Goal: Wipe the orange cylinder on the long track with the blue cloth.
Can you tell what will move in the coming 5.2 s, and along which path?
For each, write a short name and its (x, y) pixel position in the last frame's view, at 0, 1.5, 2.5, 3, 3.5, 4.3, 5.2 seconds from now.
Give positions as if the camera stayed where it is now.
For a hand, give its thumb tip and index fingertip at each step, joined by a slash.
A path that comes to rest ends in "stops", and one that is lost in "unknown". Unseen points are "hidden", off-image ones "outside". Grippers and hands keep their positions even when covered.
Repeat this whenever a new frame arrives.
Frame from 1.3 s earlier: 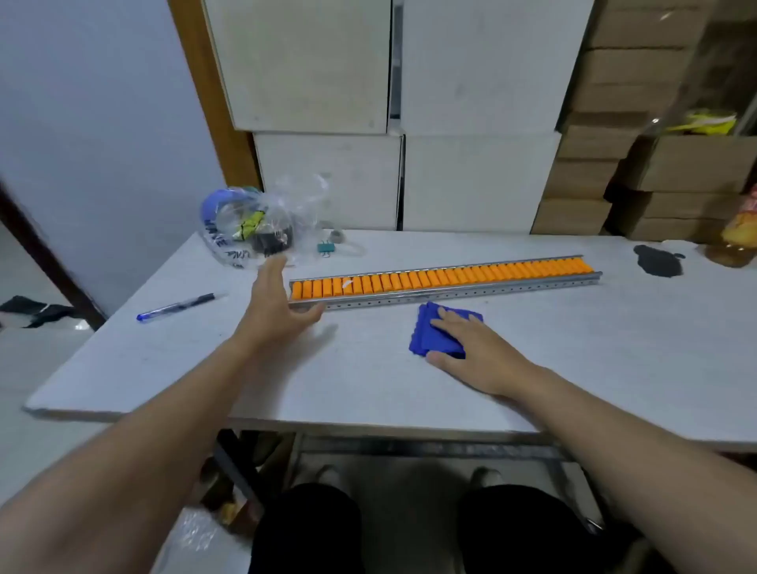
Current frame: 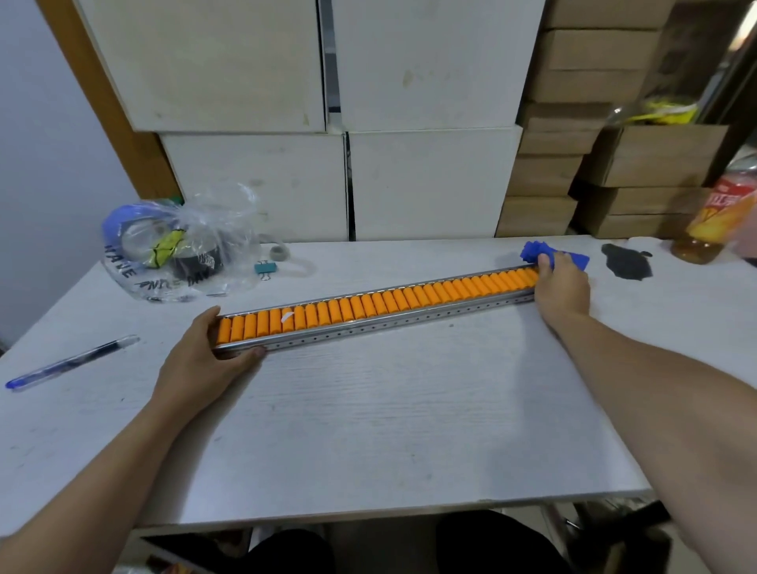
blue cloth: (552, 254) (153, 322) (259, 331) (332, 328) (429, 277) (522, 266) (190, 314)
left hand: (263, 347)/(221, 305) (206, 358)/(150, 318) (265, 355)/(265, 345) (299, 383)/(310, 383) (263, 347)/(204, 300) (261, 349)/(211, 302) (252, 343)/(147, 299)
right hand: (545, 253)/(544, 263) (187, 307)/(174, 333) (294, 309)/(269, 313) (364, 297)/(340, 305) (440, 268)/(438, 269) (515, 271)/(517, 279) (211, 308)/(215, 325)

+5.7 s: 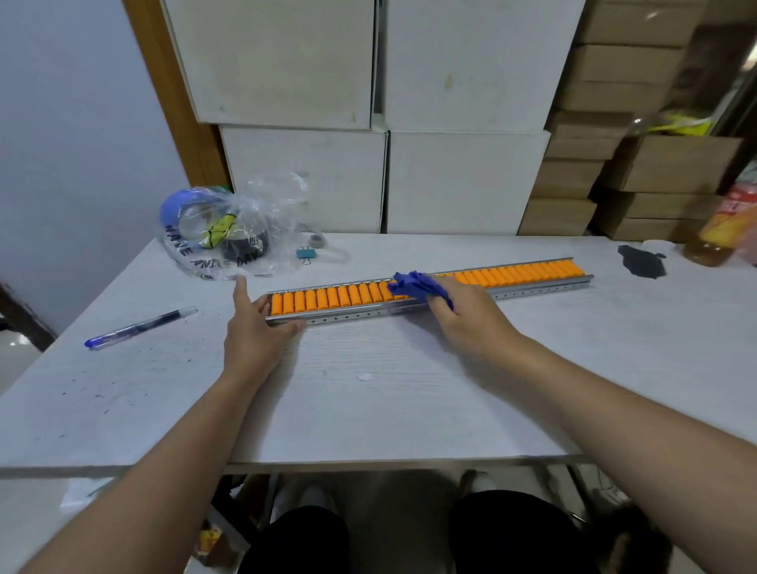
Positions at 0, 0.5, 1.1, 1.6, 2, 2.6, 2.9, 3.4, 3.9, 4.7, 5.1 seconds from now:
blue cloth: (420, 288) (440, 337) (440, 337) (440, 337) (440, 337) (431, 343) (433, 343) (415, 292) (280, 287) (484, 267) (574, 258)
left hand: (305, 321)/(243, 275) (314, 320)/(254, 275) (303, 315)/(252, 279) (310, 319)/(261, 281) (309, 318)/(264, 282) (310, 319)/(263, 281) (310, 318)/(265, 281) (309, 318)/(269, 284) (292, 321)/(286, 306) (308, 318)/(278, 288) (309, 320)/(273, 287)
right hand: (433, 295)/(412, 296) (348, 303)/(347, 279) (291, 311)/(302, 294) (444, 294)/(453, 282) (539, 270)/(555, 283) (417, 369)/(408, 326) (432, 372)/(412, 328) (424, 278)/(418, 298) (287, 307)/(277, 305) (490, 280)/(485, 267) (578, 274)/(578, 278)

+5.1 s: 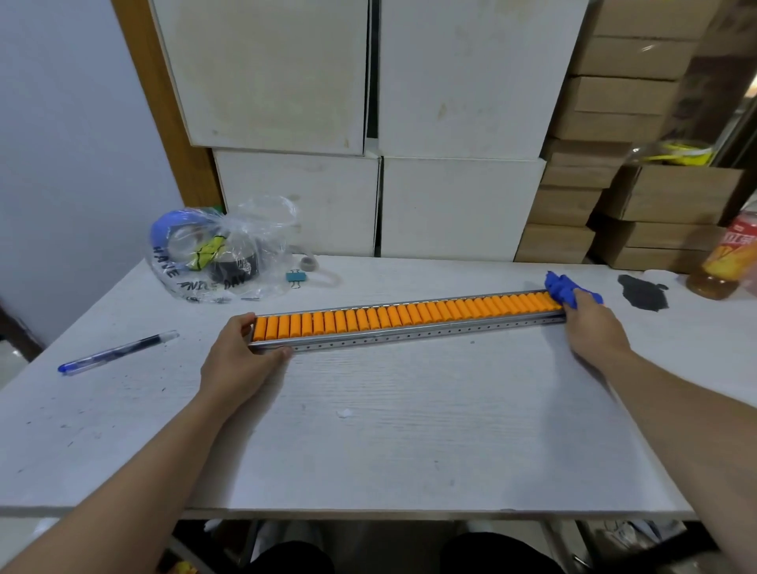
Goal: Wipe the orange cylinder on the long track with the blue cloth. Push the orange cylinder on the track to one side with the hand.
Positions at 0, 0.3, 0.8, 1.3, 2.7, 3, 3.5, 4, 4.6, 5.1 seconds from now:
blue cloth: (569, 290) (539, 274) (438, 395) (449, 414) stops
metal track with orange rollers: (419, 317) (413, 318) (424, 318) (426, 317) (421, 317) (423, 317) (426, 317) (410, 312) (403, 308) (405, 307)
left hand: (291, 349)/(257, 312) (291, 348)/(254, 314) (291, 348)/(248, 308) (290, 346)/(247, 304) (287, 346)/(235, 302) (288, 346)/(238, 302) (292, 348)/(250, 303) (267, 351)/(273, 317) (282, 348)/(272, 311) (284, 349)/(274, 312)
right hand: (574, 306)/(574, 310) (550, 287)/(548, 289) (452, 423)/(433, 387) (376, 387)/(368, 350) (443, 324)/(433, 304) (540, 313)/(538, 304) (452, 301)/(459, 278) (241, 362)/(240, 323) (287, 334)/(285, 314) (332, 330)/(332, 303)

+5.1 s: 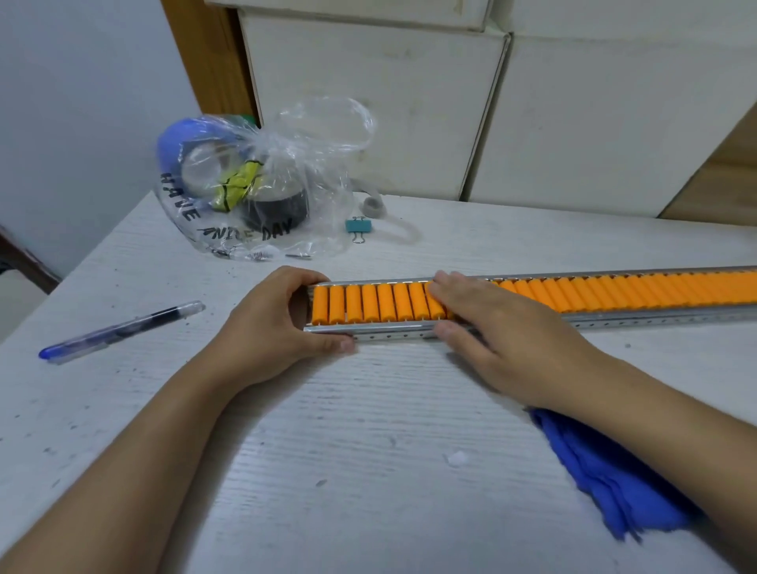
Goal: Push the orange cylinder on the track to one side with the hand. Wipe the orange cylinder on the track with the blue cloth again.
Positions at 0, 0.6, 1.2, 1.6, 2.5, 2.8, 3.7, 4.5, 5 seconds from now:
blue cloth: (613, 477) (613, 477) (613, 477) (613, 477) (613, 477) (613, 477) (613, 477) (613, 458) (631, 327)
metal track with orange rollers: (556, 298) (595, 300) (585, 300) (577, 299) (568, 313) (609, 315) (605, 307) (603, 315) (578, 342)
left hand: (360, 348)/(337, 284) (507, 337)/(496, 225) (498, 338)/(503, 225) (468, 315)/(492, 220) (482, 349)/(470, 281) (627, 349)/(571, 281) (603, 341)/(574, 282) (600, 340)/(579, 259) (328, 358)/(277, 273)
right hand: (439, 329)/(425, 276) (504, 323)/(498, 270) (579, 310)/(565, 271) (474, 322)/(456, 304) (629, 319)/(603, 267) (610, 331)/(574, 276) (603, 333)/(585, 284) (683, 507)/(624, 391) (690, 333)/(650, 339)

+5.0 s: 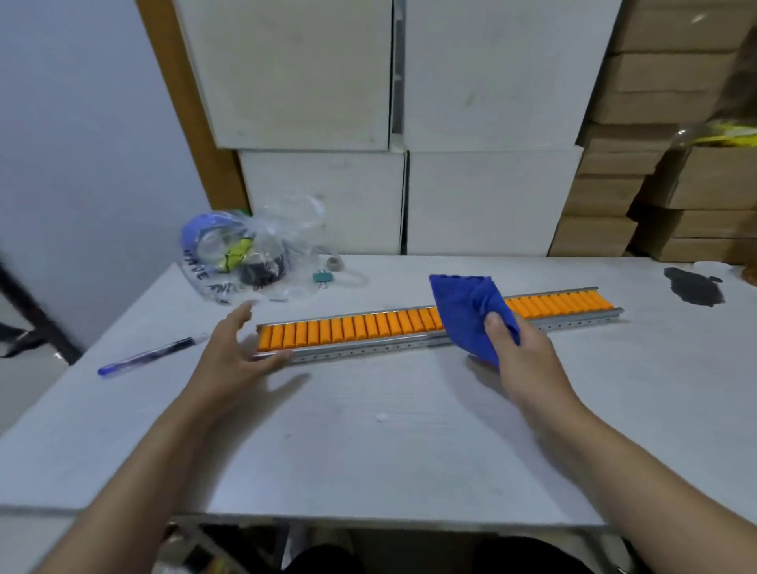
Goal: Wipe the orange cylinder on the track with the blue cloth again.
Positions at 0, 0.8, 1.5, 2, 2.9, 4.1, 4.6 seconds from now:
blue cloth: (472, 315) (302, 324) (582, 289) (330, 295) (349, 318) (610, 273) (431, 393)
left hand: (291, 358)/(257, 306) (287, 366)/(252, 323) stops
right hand: (491, 310)/(473, 317) (300, 341)/(302, 323) (574, 297)/(580, 302) (329, 314)/(327, 288) (348, 336)/(349, 328) (602, 276)/(602, 291) (444, 420)/(424, 378)

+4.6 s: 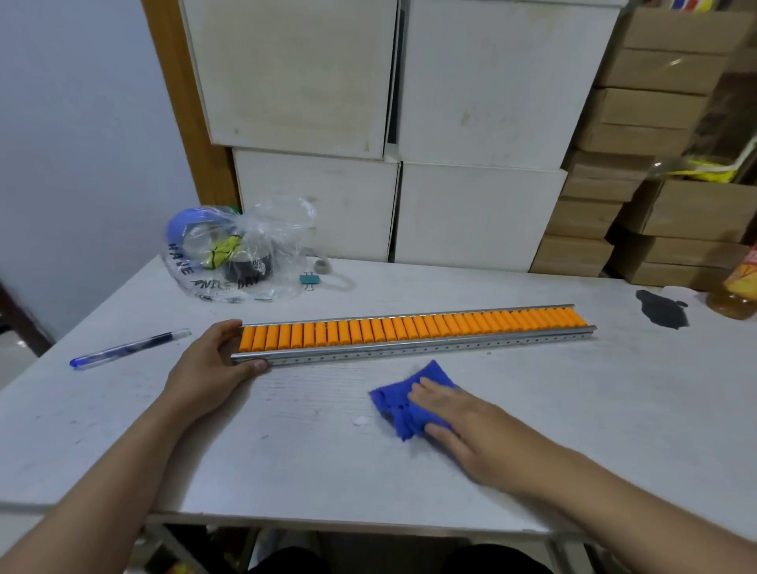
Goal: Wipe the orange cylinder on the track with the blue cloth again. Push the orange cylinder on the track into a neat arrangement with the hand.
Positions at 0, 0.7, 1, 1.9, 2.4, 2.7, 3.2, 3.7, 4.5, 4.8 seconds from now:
blue cloth: (413, 400) (426, 415) stops
left hand: (268, 367)/(244, 324) (247, 365)/(243, 332) (252, 361)/(246, 327) (269, 368)/(244, 327) (268, 368)/(242, 326) (270, 368)/(244, 326) (256, 360)/(246, 329) (259, 367)/(242, 325) (269, 364)/(240, 323) (269, 365)/(241, 325)
right hand: (423, 427)/(406, 385) (202, 360)/(229, 346) (236, 353)/(246, 340) (450, 335)/(444, 309) (538, 318)/(543, 326) (556, 306)/(568, 309) (221, 366)/(227, 323) (243, 364)/(259, 349) (394, 341)/(395, 333) (464, 335)/(461, 332)

